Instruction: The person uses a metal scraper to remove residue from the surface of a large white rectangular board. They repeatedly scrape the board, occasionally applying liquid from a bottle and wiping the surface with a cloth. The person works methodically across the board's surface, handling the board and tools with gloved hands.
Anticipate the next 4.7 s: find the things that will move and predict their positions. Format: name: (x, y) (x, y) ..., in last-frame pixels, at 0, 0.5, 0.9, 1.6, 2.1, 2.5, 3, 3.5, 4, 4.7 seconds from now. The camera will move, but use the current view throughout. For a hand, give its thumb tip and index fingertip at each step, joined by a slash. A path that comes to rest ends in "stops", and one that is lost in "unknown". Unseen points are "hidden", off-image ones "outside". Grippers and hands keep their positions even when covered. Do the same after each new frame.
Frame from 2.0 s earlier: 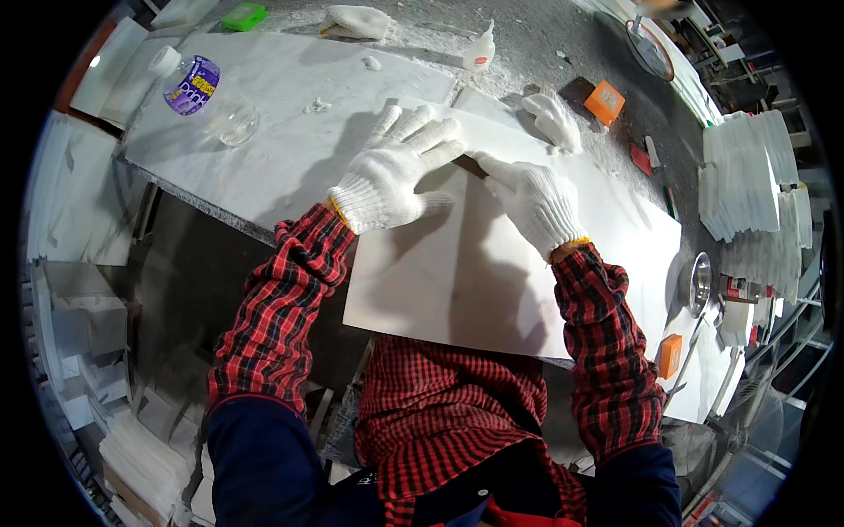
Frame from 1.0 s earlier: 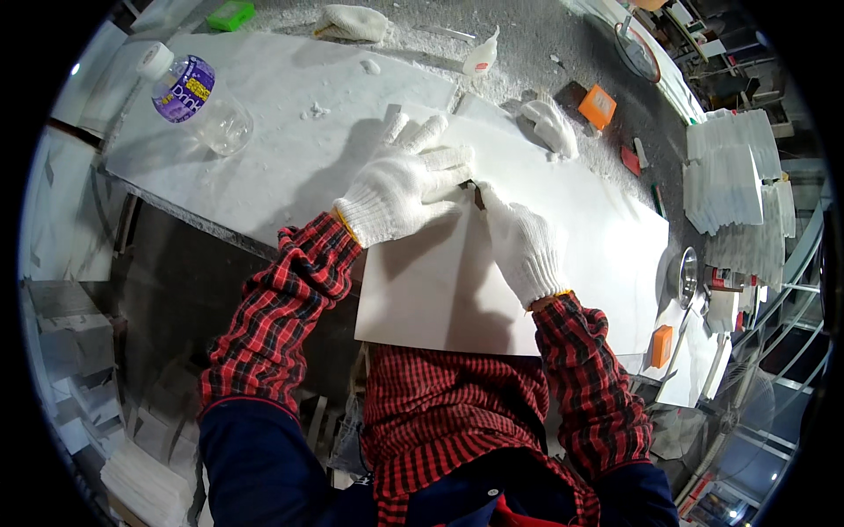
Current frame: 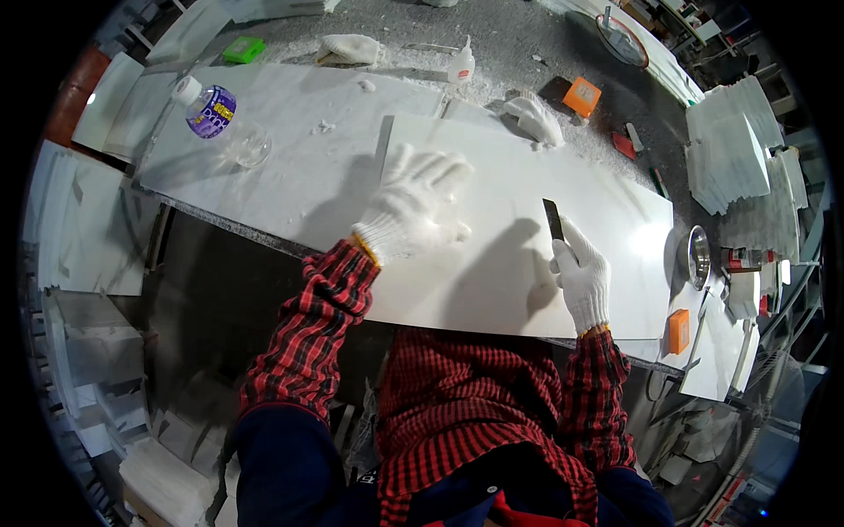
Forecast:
metal scraper blade: (554, 221) (477, 184) (456, 186) (597, 321) (628, 343) (609, 321) (620, 346) (576, 348) (556, 358) (576, 362)
left hand: (464, 223)/(465, 161) (404, 248)/(401, 208) (398, 252)/(403, 209) (469, 264)/(480, 223) (398, 204)/(381, 165) (456, 204)/(455, 160) (342, 161)/(327, 127) (343, 334)/(331, 311) (439, 317)/(445, 306) (379, 270)/(392, 270)
right hand: (556, 244)/(562, 221) (495, 206)/(490, 183) (479, 204)/(479, 194) (598, 344)/(601, 323) (624, 365)/(630, 347) (609, 345)/(614, 324) (616, 368)/(622, 349) (572, 375)/(580, 350) (554, 384)/(565, 358) (570, 387)/(584, 365)

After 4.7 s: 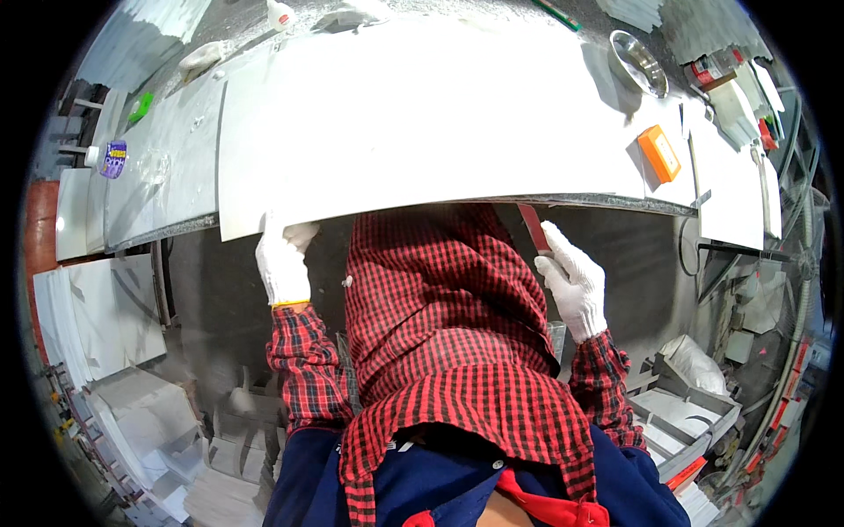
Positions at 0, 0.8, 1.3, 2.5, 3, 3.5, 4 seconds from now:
metal scraper blade: (534, 228) (626, 140) (627, 142) (623, 144) (619, 142) (619, 141) (509, 163)
large white marble board: (429, 112) (403, 131) stops
left hand: (269, 212)/(292, 209) (303, 127)/(275, 90) (407, 157)/(398, 109) (336, 82)/(374, 60) (324, 79)/(382, 63) (359, 117)/(367, 87) (314, 244)/(339, 206)
right hand: (540, 262)/(546, 228) (615, 166)/(626, 154) (616, 170)/(628, 158) (611, 173)/(625, 159) (608, 173)/(620, 158) (607, 172)/(624, 153) (534, 184)/(524, 156)

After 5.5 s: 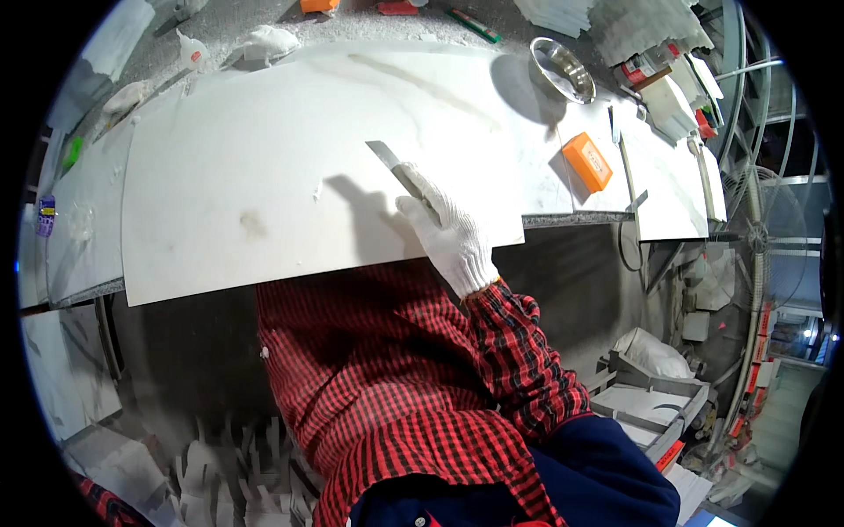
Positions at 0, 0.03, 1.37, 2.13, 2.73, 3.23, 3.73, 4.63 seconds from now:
metal scraper blade: (396, 167) (397, 167) (353, 190) (344, 209) (427, 190) (468, 199) (533, 157) (559, 87)
left hand: (46, 284)/(47, 272) (46, 284)/(47, 273) (45, 302)/(47, 295) (310, 301)/(295, 255) (165, 317)/(149, 294) (217, 242)/(211, 216) (209, 226)/(202, 206) (202, 230)/(199, 214)
right hand: (401, 205)/(412, 169) (401, 205)/(412, 167) (369, 218)/(367, 186) (395, 220)/(369, 201) (457, 224)/(447, 190) (487, 230)/(487, 200) (542, 187)/(549, 160) (569, 107)/(568, 96)

